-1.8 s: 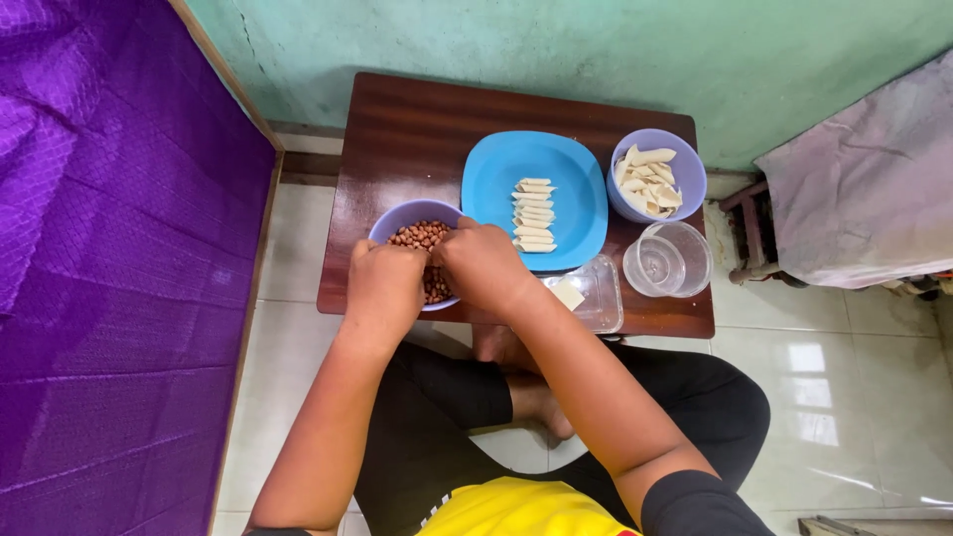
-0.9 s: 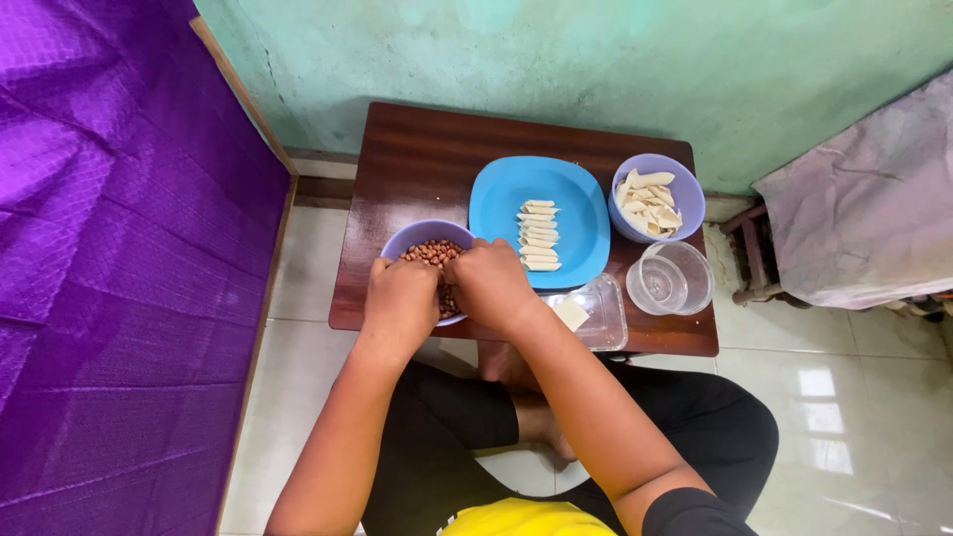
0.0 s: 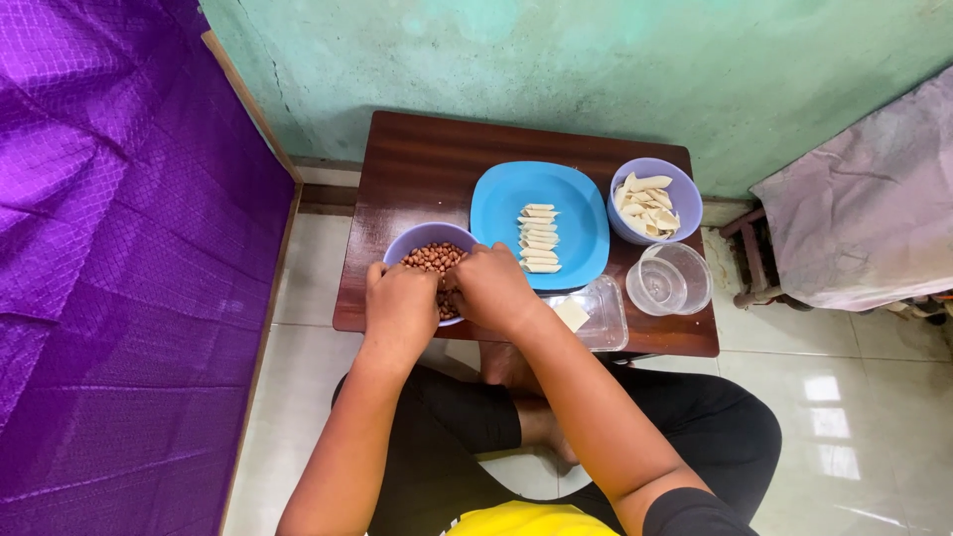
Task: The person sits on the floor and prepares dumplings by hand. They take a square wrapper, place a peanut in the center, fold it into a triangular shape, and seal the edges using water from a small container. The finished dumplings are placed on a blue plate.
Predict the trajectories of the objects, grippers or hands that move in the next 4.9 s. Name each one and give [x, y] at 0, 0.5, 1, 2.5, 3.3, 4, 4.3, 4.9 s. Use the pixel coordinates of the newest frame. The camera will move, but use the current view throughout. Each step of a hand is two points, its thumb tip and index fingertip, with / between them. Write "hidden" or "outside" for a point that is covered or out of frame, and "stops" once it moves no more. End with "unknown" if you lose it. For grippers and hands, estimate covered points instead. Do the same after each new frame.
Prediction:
left hand: [425, 295]/[432, 294] [430, 293]/[446, 275] [468, 300]/[463, 272] [417, 292]/[435, 270] [422, 291]/[432, 272] [425, 290]/[430, 281] stops
right hand: [452, 295]/[458, 291] [462, 291]/[455, 286] [470, 284]/[470, 284] [455, 291]/[461, 284] stops

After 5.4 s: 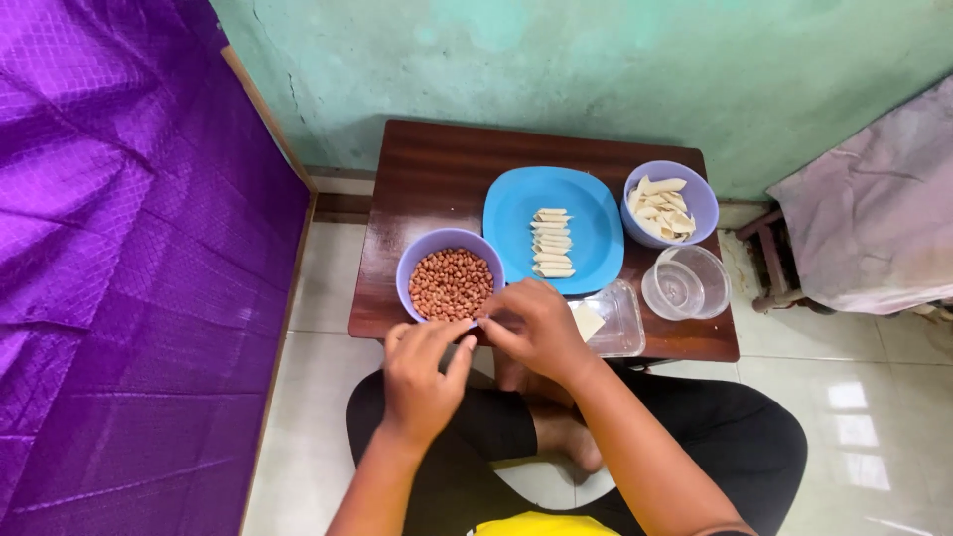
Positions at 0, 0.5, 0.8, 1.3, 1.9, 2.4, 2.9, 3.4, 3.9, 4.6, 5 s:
reddish-brown peanut: [478, 320] [507, 357] [517, 368] [546, 380] [619, 380] [635, 362] [607, 340] [592, 340] hidden hidden hidden
left hand: [474, 340]/[476, 327] [509, 383]/[504, 354] [509, 378]/[508, 358] [545, 382]/[535, 364] [574, 378]/[567, 366] [592, 362]/[593, 348] [584, 350]/[593, 333] [581, 350]/[590, 339] [582, 343]/[586, 339] [580, 346]/[585, 344] [577, 347]/[583, 347]
right hand: [482, 321]/[488, 316] [511, 366]/[515, 355] [528, 384]/[530, 369] [558, 385]/[564, 384] [621, 382]/[622, 378] [632, 362]/[635, 357] [607, 341]/[612, 337] [594, 344]/[596, 339] [594, 347]/[595, 343] stops

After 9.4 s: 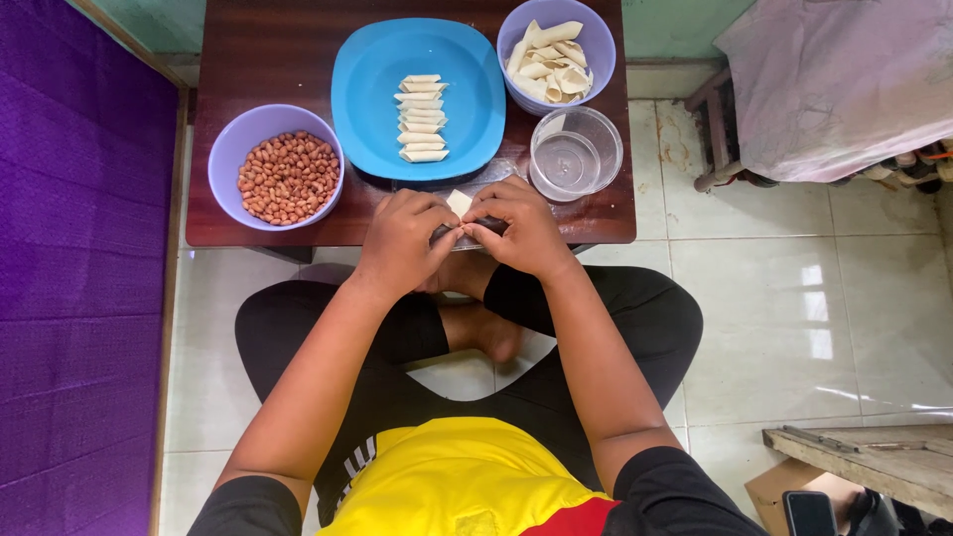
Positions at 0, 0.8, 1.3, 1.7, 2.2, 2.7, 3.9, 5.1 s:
square dough wrapper: [459, 204] [457, 206] [458, 205] [463, 209] [464, 209] [490, 202] [550, 203] [551, 211]
left hand: [454, 232]/[454, 226] [456, 230]/[461, 231] [458, 230]/[459, 227] [457, 232]/[456, 228] [458, 225]/[455, 219] [469, 205]/[469, 201] [541, 207]/[535, 195] [542, 212]/[535, 204]
right hand: [466, 230]/[467, 225] [465, 230]/[468, 227] [472, 227]/[469, 226] [479, 222]/[472, 216] [477, 222]/[468, 208] [474, 220]/[484, 192] [533, 196]/[549, 195] [541, 198]/[555, 201]

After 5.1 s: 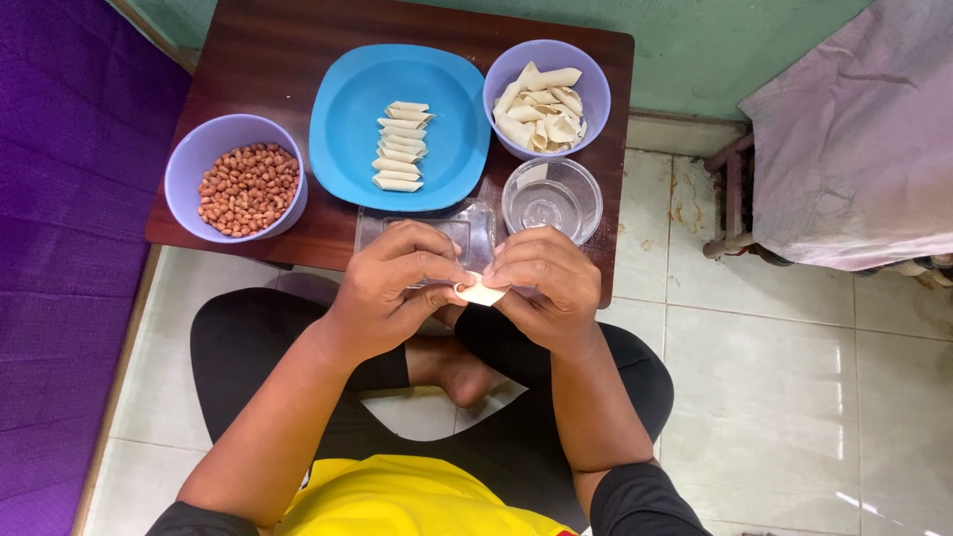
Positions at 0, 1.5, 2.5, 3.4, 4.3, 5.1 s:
square dough wrapper: [479, 292] [489, 294] [493, 295] [475, 257] stops
left hand: [466, 293]/[463, 282] [473, 303]/[493, 272] [475, 300]/[479, 284] [468, 263]/[475, 255] [465, 257]/[476, 252] [467, 263]/[479, 266]
right hand: [473, 274]/[489, 279] [476, 271]/[488, 274] [467, 295]/[481, 280] [480, 268]/[490, 260] [485, 258]/[490, 260] [486, 259]/[496, 260]

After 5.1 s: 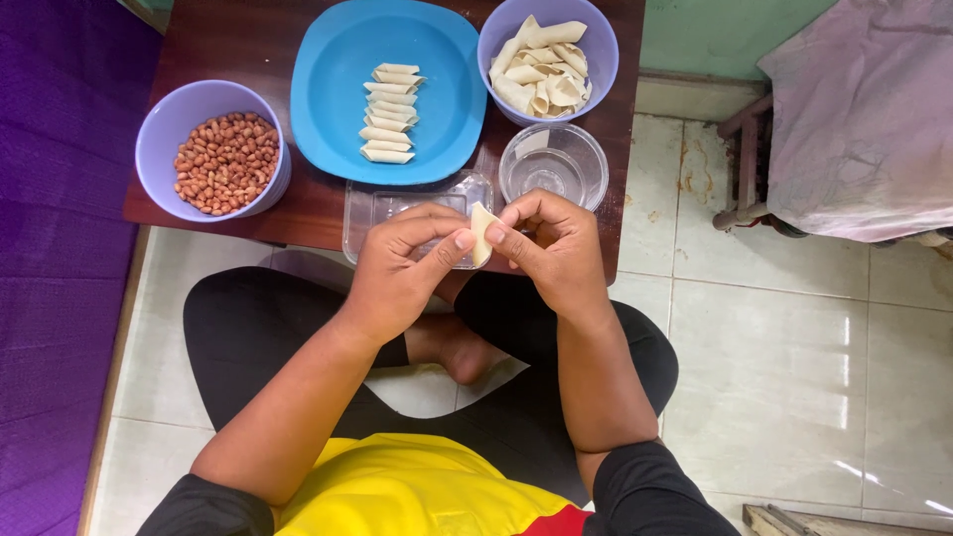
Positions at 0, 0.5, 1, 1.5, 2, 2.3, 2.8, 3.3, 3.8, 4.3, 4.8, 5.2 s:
square dough wrapper: [482, 234] [480, 237] [477, 237] [473, 235] [473, 235] [474, 240] [478, 249] [477, 265] [471, 248] [464, 213] [506, 197] [499, 201]
left hand: [470, 235]/[483, 238] [477, 239]/[483, 224] [484, 265]/[475, 237] [478, 255]/[474, 235] [475, 257]/[475, 213] [474, 259]/[480, 218] [472, 268]/[479, 245] [476, 288]/[481, 245] [477, 261]/[476, 210] [486, 234]/[472, 186] [522, 215]/[515, 177] [515, 215]/[502, 181]
right hand: [490, 230]/[501, 231] [487, 234]/[498, 236] [486, 235]/[498, 236] [477, 241]/[492, 242] [474, 245]/[491, 245] [476, 254]/[501, 239] [474, 269]/[503, 234] [473, 292]/[498, 239] [481, 278]/[504, 227] [515, 238]/[517, 219] [546, 193]/[549, 215] [606, 222]/[538, 186]

